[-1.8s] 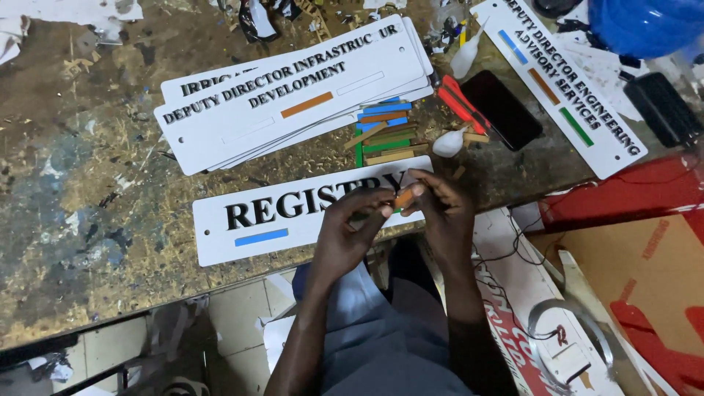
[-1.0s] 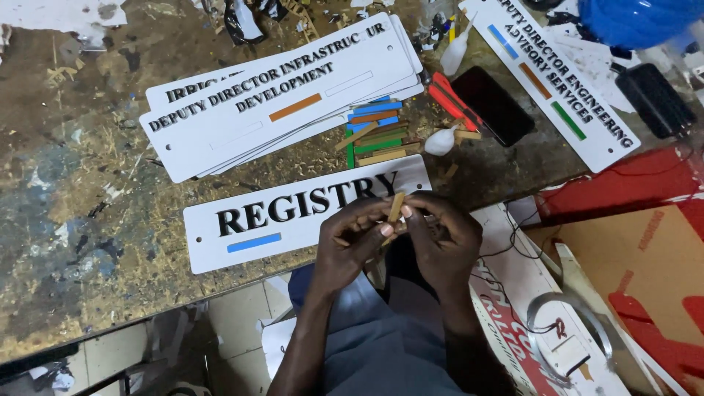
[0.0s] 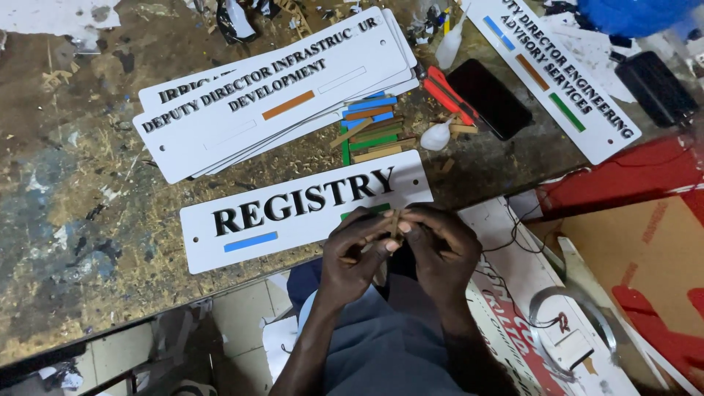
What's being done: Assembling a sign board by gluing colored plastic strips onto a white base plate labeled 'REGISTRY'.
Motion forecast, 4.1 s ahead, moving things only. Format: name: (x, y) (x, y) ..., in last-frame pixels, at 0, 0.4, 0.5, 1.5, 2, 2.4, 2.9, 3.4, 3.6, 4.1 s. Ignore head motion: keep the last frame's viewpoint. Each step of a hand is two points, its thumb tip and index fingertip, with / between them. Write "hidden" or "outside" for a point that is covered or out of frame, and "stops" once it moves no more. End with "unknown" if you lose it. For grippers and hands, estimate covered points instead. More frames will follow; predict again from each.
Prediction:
orange plastic strip: (395, 223) (391, 230) (391, 229) (383, 218) (345, 205) (335, 204) (340, 203) (338, 206) (299, 211) (239, 226)
brown backing paper strip: hidden hidden hidden (386, 230) (392, 237) (504, 190) hidden hidden hidden hidden
small white glue bottle: (436, 136) (436, 136) (436, 136) (436, 136) (436, 136) (436, 136) (436, 136) (436, 136) (447, 131) (356, 214)
left hand: (391, 241)/(388, 212) (390, 241)/(389, 219) (388, 241)/(388, 220) (381, 239)/(377, 205) (345, 217)/(339, 184) (334, 213)/(325, 182) (338, 211)/(335, 186) (334, 211)/(335, 187) (293, 215)/(292, 194) (243, 245)/(230, 217)
right hand: (408, 221)/(407, 215) (403, 224)/(401, 222) (399, 223)/(398, 222) (408, 228)/(405, 226) (426, 240)/(425, 242) (494, 195)/(519, 202) (496, 187)/(491, 178) (433, 150)/(461, 120) (441, 137)/(463, 120) (363, 224)/(375, 202)

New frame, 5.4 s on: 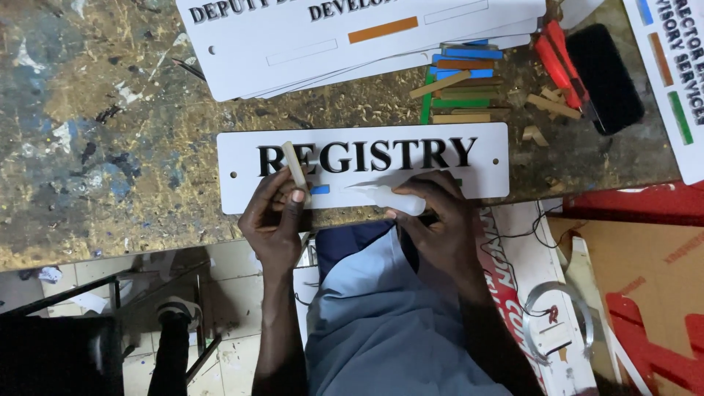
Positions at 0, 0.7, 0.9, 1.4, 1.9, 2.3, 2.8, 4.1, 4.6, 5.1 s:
orange plastic strip: (296, 173) (300, 171) (300, 170) (297, 172) (296, 171) (317, 175) (357, 174) (372, 184) stops
small white glue bottle: (396, 200) (417, 202) (426, 204) (445, 206) (456, 209) (487, 193) (548, 150) stops
left hand: (301, 192)/(290, 171) (302, 190)/(290, 170) (300, 191)/(290, 171) (298, 192)/(287, 172) (299, 191)/(288, 172) (318, 192)/(310, 175) (351, 196)/(351, 179) (331, 194)/(335, 173) (334, 193)/(338, 181) (339, 191)/(340, 183)
right hand: (393, 210)/(396, 189) (410, 210)/(417, 192) (418, 209)/(424, 193) (435, 210)/(442, 193) (442, 213)/(453, 197) (478, 202)/(491, 189) (537, 156)/(563, 141) (401, 188)/(397, 182) (399, 186)/(392, 182) (397, 186)/(389, 183)

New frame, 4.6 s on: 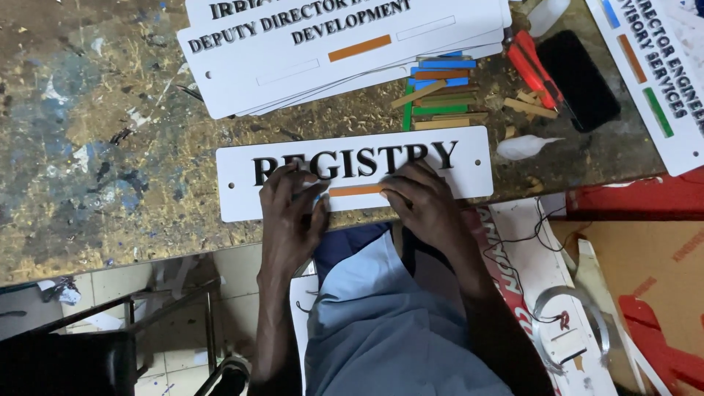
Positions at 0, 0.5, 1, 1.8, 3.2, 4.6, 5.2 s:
left hand: (324, 199)/(327, 188) (328, 197)/(329, 190) (327, 196)/(330, 191) (327, 198)/(329, 193) (327, 198)/(328, 190) (283, 200)/(296, 196) (353, 211)/(339, 186)
right hand: (385, 189)/(378, 186) (383, 190)/(375, 187) (388, 191)/(380, 183) (388, 193)/(384, 187) (386, 193)/(383, 188) (406, 185)/(396, 178) (451, 188)/(447, 175)

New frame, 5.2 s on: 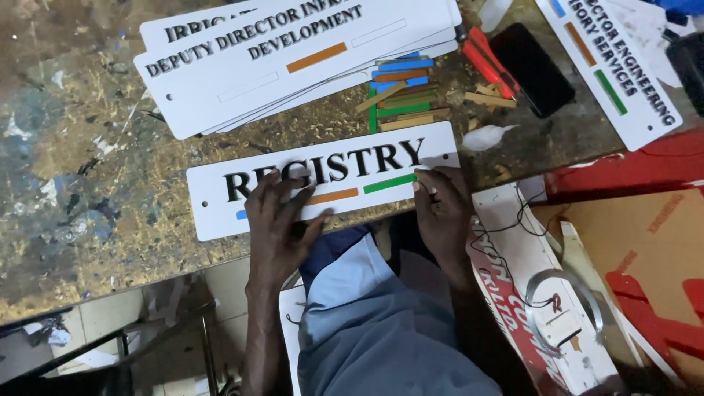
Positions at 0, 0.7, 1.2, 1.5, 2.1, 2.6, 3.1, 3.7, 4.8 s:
left hand: (329, 213)/(312, 191) (369, 192)/(360, 184) (365, 189)/(362, 186) (367, 192)/(364, 185) (367, 189)/(364, 186) (367, 189)/(364, 186) (366, 190)/(364, 188) (360, 193)/(361, 186) (125, 268)/(146, 203)
right hand: (421, 181)/(415, 169) (419, 181)/(412, 170) (421, 179)/(413, 173) (425, 179)/(413, 171) (424, 176)/(413, 167) (425, 175)/(412, 165) (424, 180)/(411, 169) (434, 176)/(426, 157) (444, 190)/(472, 162)

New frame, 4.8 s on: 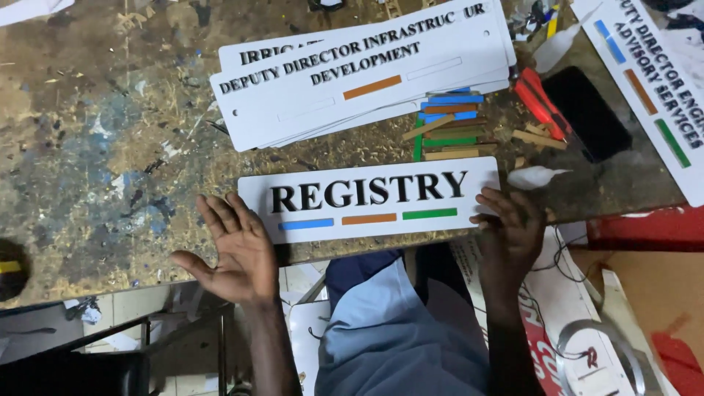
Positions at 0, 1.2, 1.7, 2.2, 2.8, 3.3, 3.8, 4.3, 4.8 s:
white REGISTRY sign plate: (368, 199) (368, 199) (368, 199) (368, 199) (368, 199) (368, 199) (360, 201) (345, 203) (358, 207)
left hand: (172, 259)/(197, 200) (214, 236)/(236, 194) (418, 226)/(421, 207) (589, 235)/(588, 228) (580, 224)/(610, 217) (518, 228)/(515, 230) (385, 241)/(385, 162) (384, 243)/(383, 169) (386, 251)/(389, 172)
right hand: (482, 219)/(514, 194) (493, 210)/(488, 202) (525, 212)/(518, 207) (633, 191)/(626, 189) (634, 171)/(620, 172) (554, 236)/(558, 236) (489, 214)/(499, 195) (487, 211)/(491, 196) (496, 204)/(484, 193)

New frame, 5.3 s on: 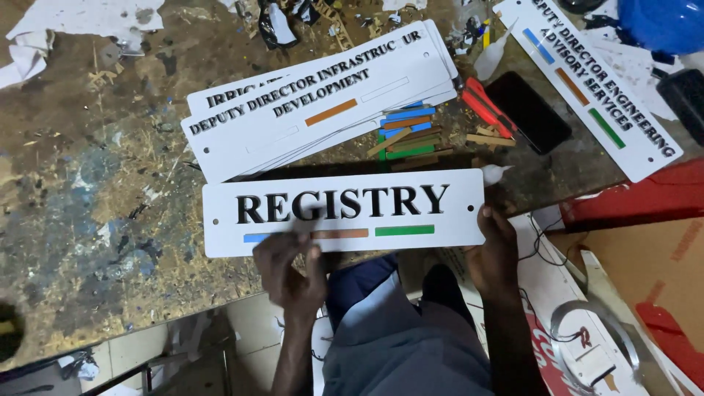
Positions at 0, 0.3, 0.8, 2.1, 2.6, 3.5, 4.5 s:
white REGISTRY sign plate: (344, 212) (345, 218) (334, 227) (620, 42) (605, 61) (597, 73) (587, 79)
orange plastic strip: (341, 233) (339, 239) (331, 249) (605, 55) (584, 61) (575, 70) (566, 77)
left hand: (321, 246)/(307, 246) (327, 280)/(331, 282) (314, 270)/(331, 273) (637, 114)/(596, 80) (621, 97)/(573, 82) (599, 104)/(562, 94) (600, 115)/(588, 92)
right hand: (485, 203)/(474, 192) (479, 206)/(469, 195) (474, 213)/(463, 217) outside outside/(698, 122) (699, 130)/(684, 133) (662, 150)/(679, 150)

